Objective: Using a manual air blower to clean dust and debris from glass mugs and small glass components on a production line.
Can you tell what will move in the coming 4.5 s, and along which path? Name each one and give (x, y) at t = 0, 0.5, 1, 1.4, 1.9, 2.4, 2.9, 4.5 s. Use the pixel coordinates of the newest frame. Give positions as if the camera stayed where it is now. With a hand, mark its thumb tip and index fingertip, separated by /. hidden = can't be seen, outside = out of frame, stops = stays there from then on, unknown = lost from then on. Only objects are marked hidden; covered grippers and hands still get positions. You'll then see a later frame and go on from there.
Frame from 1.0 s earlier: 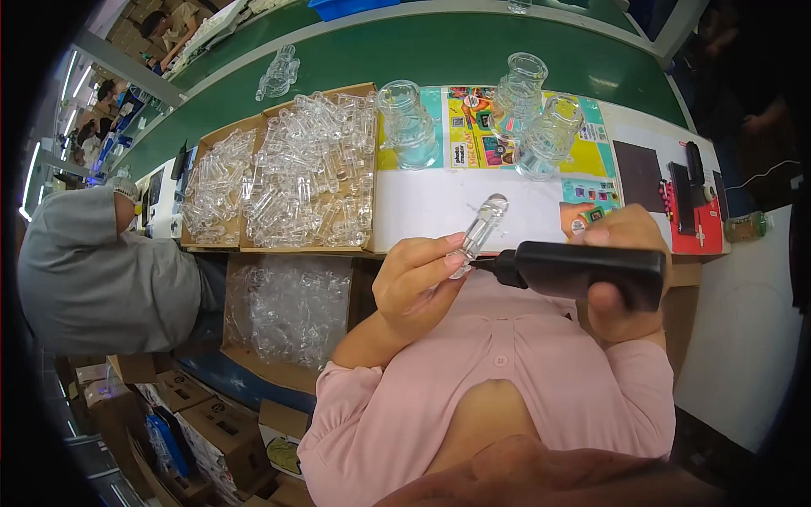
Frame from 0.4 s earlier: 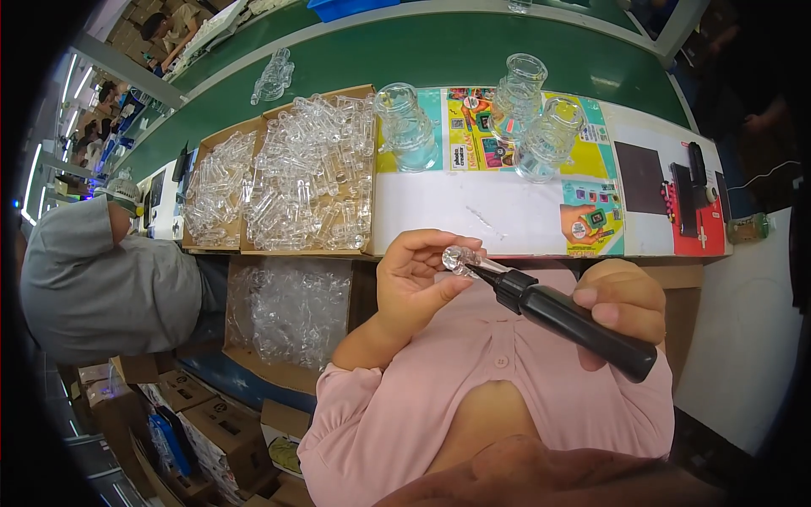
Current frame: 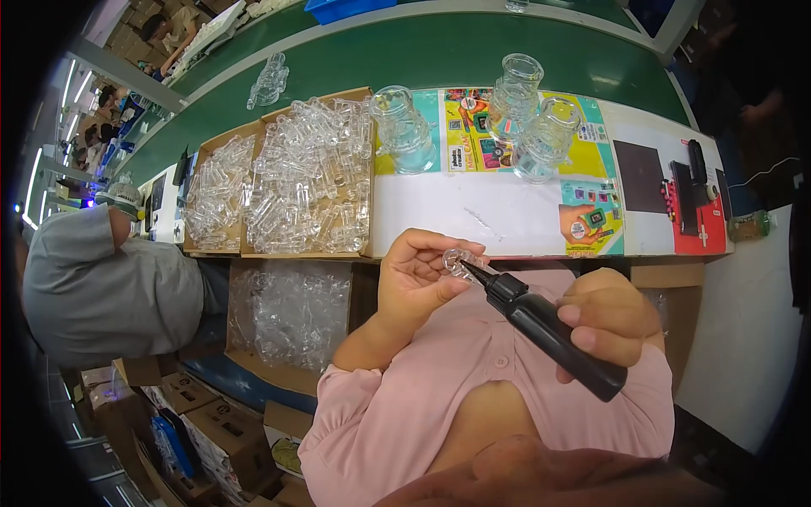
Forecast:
black squeeze bottle with nozzle: (555, 336) (551, 334) (603, 177) (629, 198) (624, 201) (619, 210) (609, 219) (596, 270)
small clear glass handle piece: (463, 262) (478, 254) (470, 179) (479, 159) (460, 165) stops
small clear glass handle piece: hidden hidden hidden hidden hidden (433, 201) (504, 238) (508, 228)
left hand: (465, 287)/(449, 246) (467, 278)/(438, 247) (476, 188)/(464, 163) (486, 167)/(474, 146) (311, 204)/(297, 203) (421, 219)/(410, 198) (478, 262)/(474, 243) (485, 268)/(461, 261)
right hand: (545, 374)/(578, 339) (546, 373)/(573, 336) (630, 172)/(610, 165) (644, 190)/(629, 190) (642, 191)/(622, 193) (641, 195)/(620, 197) (639, 197)/(612, 185) (619, 280)/(612, 231)

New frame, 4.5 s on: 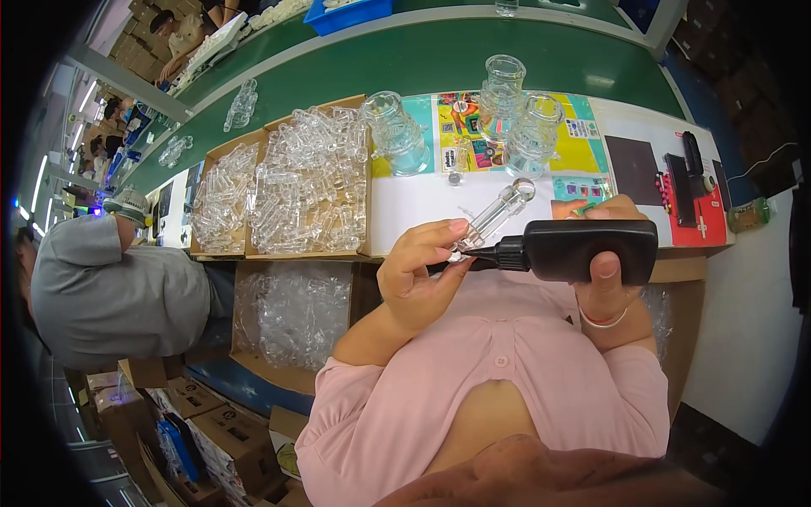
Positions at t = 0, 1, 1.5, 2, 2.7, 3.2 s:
black squeeze bottle with nozzle: (577, 252) (559, 327) (564, 310) (535, 329) (646, 167) (654, 164)
small clear glass handle piece: (492, 218) (496, 250) (501, 259) (483, 232) (495, 231) (521, 229)
left hand: (472, 258)/(445, 250) (469, 270)/(449, 236) (472, 273)/(456, 236) (466, 261)/(445, 239) (478, 239)/(468, 207) (510, 207)/(513, 196)
right hand: (599, 260)/(591, 214) (550, 360)/(583, 331) (557, 349)/(588, 306) (541, 338)/(552, 335) (654, 189)/(650, 175) (643, 161)/(657, 157)

